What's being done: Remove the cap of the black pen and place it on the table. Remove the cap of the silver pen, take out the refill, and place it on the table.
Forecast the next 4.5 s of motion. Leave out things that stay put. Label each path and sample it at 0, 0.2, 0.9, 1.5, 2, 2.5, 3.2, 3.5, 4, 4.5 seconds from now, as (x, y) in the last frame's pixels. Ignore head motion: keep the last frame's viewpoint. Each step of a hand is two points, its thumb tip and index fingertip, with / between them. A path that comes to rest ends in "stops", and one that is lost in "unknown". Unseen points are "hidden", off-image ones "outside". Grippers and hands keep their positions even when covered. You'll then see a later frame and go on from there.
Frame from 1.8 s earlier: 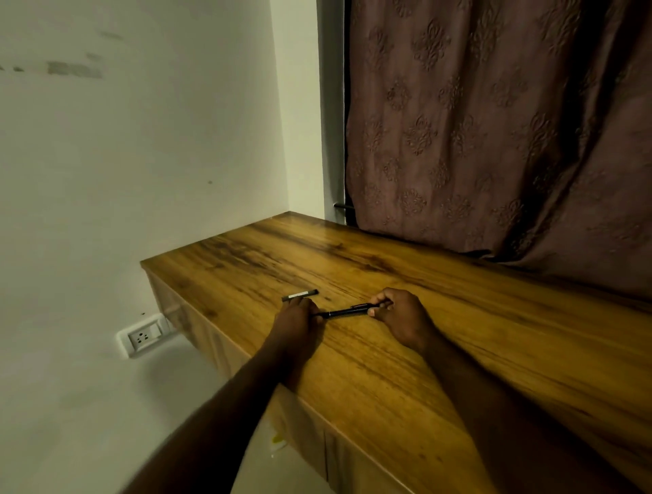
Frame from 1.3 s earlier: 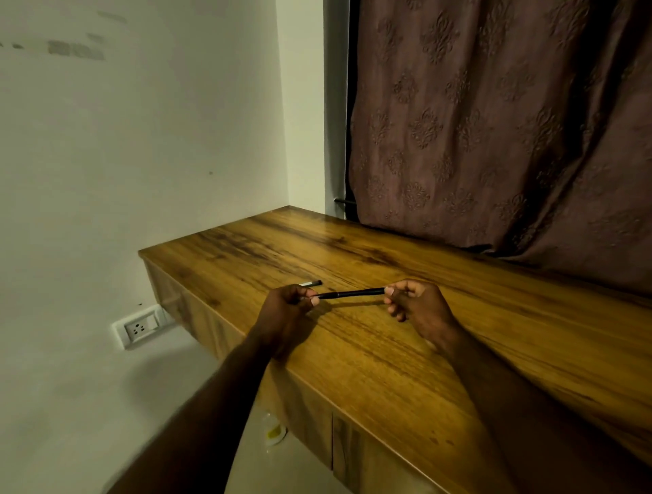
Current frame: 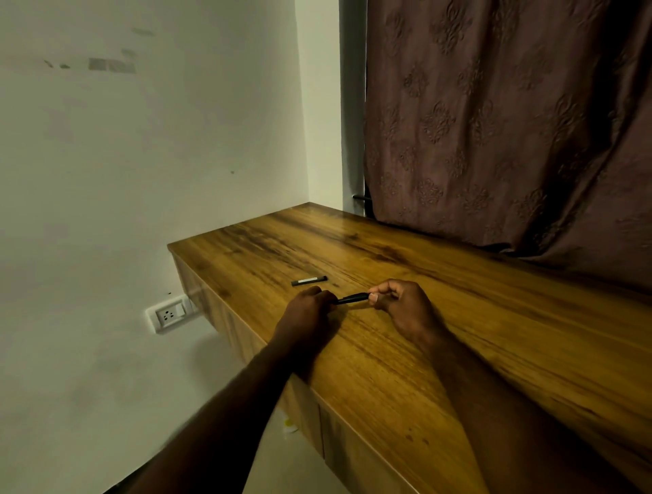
small black pen cap: (372, 295) (404, 280) stops
left hand: (342, 309)/(338, 306) (339, 310)/(336, 302) (339, 305)/(336, 304) (339, 304)/(336, 301) (339, 303)/(336, 302) (339, 304)/(337, 300) (341, 306)/(338, 308) (335, 311)/(341, 308) (296, 275)/(301, 280) (300, 278)/(302, 279)
right hand: (371, 295)/(368, 293) (408, 285)/(404, 281) (417, 292)/(411, 276) (387, 278)/(387, 277) (414, 282)/(404, 284) (403, 283)/(402, 283) (404, 295)/(402, 294) (406, 303)/(407, 303) (416, 298)/(414, 295) (417, 297)/(415, 297)

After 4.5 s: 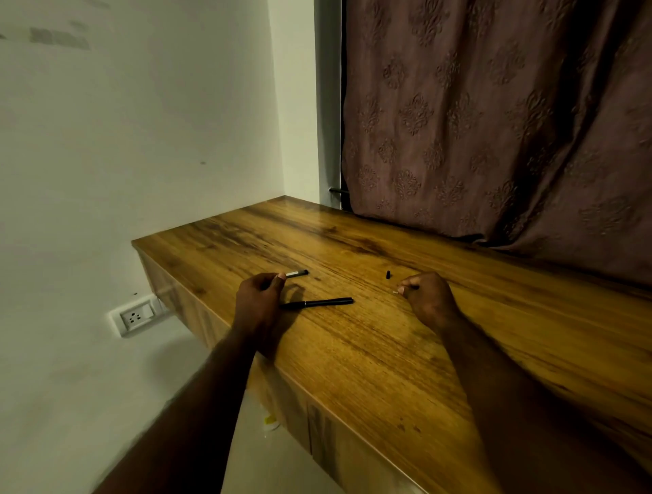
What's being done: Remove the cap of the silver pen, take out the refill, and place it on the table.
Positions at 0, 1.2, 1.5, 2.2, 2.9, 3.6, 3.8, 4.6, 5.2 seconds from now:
silver pen-like refill tube: (290, 275) (291, 262) (346, 292) (346, 295) (348, 292) (351, 297) (354, 296) stops
square black cap of the silver tube: (305, 272) (305, 254) (368, 289) (383, 296) (399, 304) hidden hidden hidden hidden
left hand: (281, 272)/(284, 273) (286, 267)/(285, 272) (341, 294)/(338, 294) (347, 304)/(340, 305) (352, 298)/(344, 297) (341, 302)/(344, 295) (341, 302)/(347, 292) (345, 301)/(350, 291) (345, 299)/(351, 288)
right hand: (399, 288)/(397, 288) (350, 294)/(346, 292) (374, 276)/(366, 281) (385, 287)/(381, 285) (419, 275)/(411, 281) (370, 297)/(364, 301) (373, 298)/(367, 300) (371, 294)/(366, 303) (372, 291)/(366, 306)

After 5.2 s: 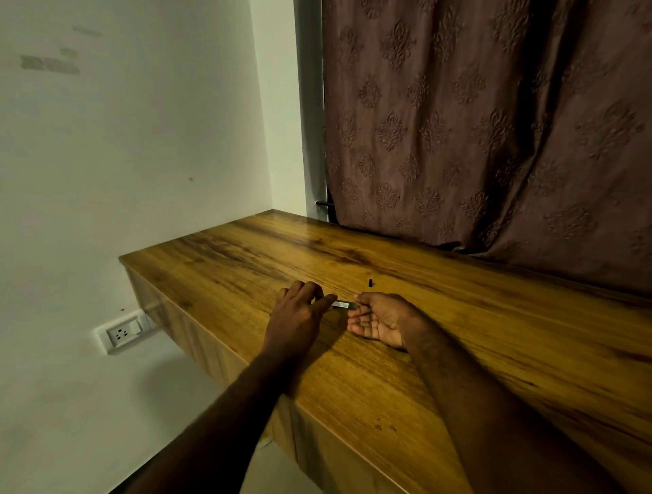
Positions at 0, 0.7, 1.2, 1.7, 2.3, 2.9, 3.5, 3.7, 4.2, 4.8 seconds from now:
silver pen-like refill tube: (338, 304) (341, 304) (340, 303) (338, 306) (334, 301) (327, 292) stops
thin dark refill: hidden hidden hidden hidden (367, 303) (368, 300) (381, 294) (383, 293) hidden hidden
left hand: (327, 307)/(333, 296) (326, 306)/(335, 294) (326, 306)/(333, 293) (328, 308)/(332, 300) (332, 305)/(331, 297) (332, 297)/(326, 293) (317, 299)/(317, 294) stops
right hand: (352, 298)/(348, 313) (354, 300)/(349, 314) (355, 300)/(350, 312) (362, 285)/(347, 315) (365, 291)/(349, 304) (358, 288)/(354, 297) (379, 275)/(373, 278) (379, 276)/(372, 278) (406, 287)/(403, 287) (383, 294)/(382, 296)

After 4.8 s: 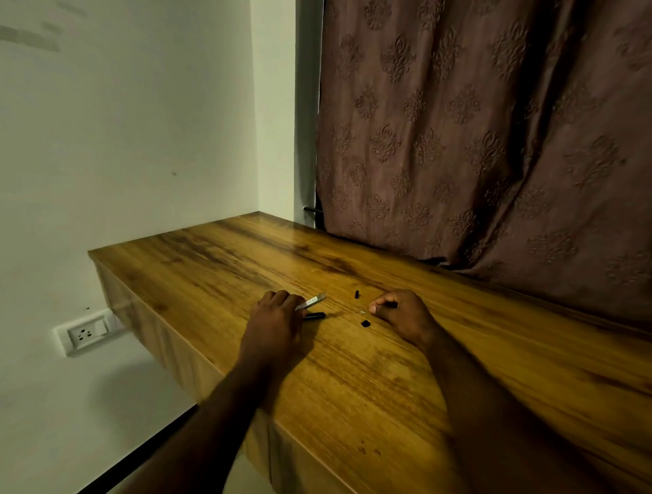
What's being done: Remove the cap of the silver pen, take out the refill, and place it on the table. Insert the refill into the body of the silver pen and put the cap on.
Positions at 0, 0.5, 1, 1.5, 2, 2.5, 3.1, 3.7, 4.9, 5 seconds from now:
silver pen-like refill tube: (309, 303) (311, 304) (314, 304) (314, 305) (314, 304) (314, 303) (314, 302) (313, 302) (322, 310) (322, 308)
square black cap of the silver tube: (366, 324) (366, 324) (366, 324) (366, 324) (366, 324) (366, 324) (366, 324) (366, 324) (341, 304) (341, 304)
left hand: (305, 311)/(304, 308) (317, 317)/(306, 310) (320, 317)/(310, 308) (321, 314)/(312, 306) (321, 310)/(311, 305) (323, 312)/(310, 307) (317, 309)/(311, 305) (317, 313)/(310, 306) (313, 315)/(315, 310) (315, 313)/(317, 310)
right hand: (369, 307)/(369, 309) (374, 309)/(370, 306) (373, 309)/(368, 305) (374, 308)/(370, 304) (374, 308)/(369, 303) (375, 309)/(369, 304) (370, 306)/(369, 305) (380, 305)/(378, 307) (345, 303)/(343, 298) (342, 303)/(340, 299)

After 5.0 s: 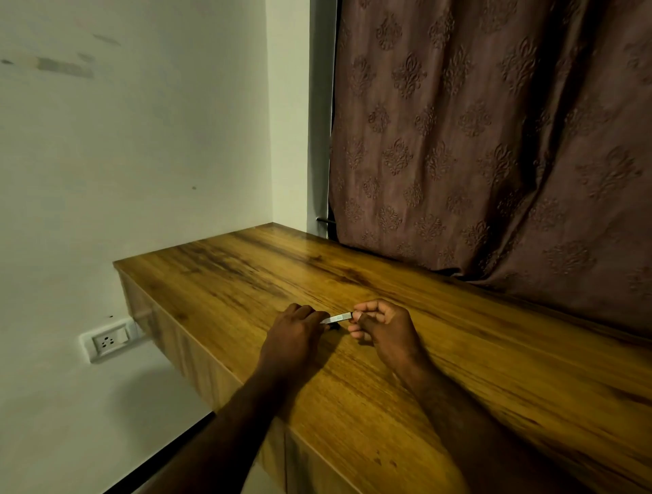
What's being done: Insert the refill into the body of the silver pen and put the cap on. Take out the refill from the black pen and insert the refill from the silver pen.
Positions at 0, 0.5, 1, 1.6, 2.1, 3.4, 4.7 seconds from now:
black pen: (331, 327) (331, 327) (331, 327) (331, 327) (320, 330) (325, 326) (291, 363)
silver pen-like refill tube: (336, 319) (336, 317) (287, 293) (293, 305) stops
square black cap of the silver tube: (354, 315) (351, 312) (301, 290) (309, 303) stops
left hand: (330, 323)/(332, 320) (327, 324)/(329, 318) (278, 303)/(279, 295) (275, 292)/(260, 282) (314, 331)/(311, 319) (320, 325)/(313, 331) (304, 337)/(301, 336)
right hand: (356, 314)/(354, 309) (354, 312)/(350, 304) (359, 314)/(346, 303) (359, 306)/(351, 304) (401, 310)/(396, 304) (382, 316)/(379, 317) (278, 422)/(286, 402)

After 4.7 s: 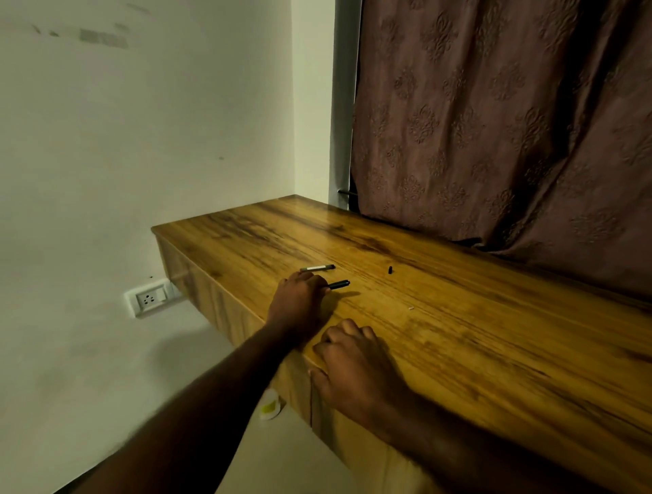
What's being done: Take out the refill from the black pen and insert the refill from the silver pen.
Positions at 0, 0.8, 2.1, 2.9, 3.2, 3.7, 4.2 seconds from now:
left hand: (328, 293)/(325, 293) (329, 291)/(323, 292) (325, 283)/(325, 279) stops
right hand: (307, 359)/(312, 345) (306, 345)/(307, 344) (377, 252)/(374, 251) (373, 253)/(372, 252) stops

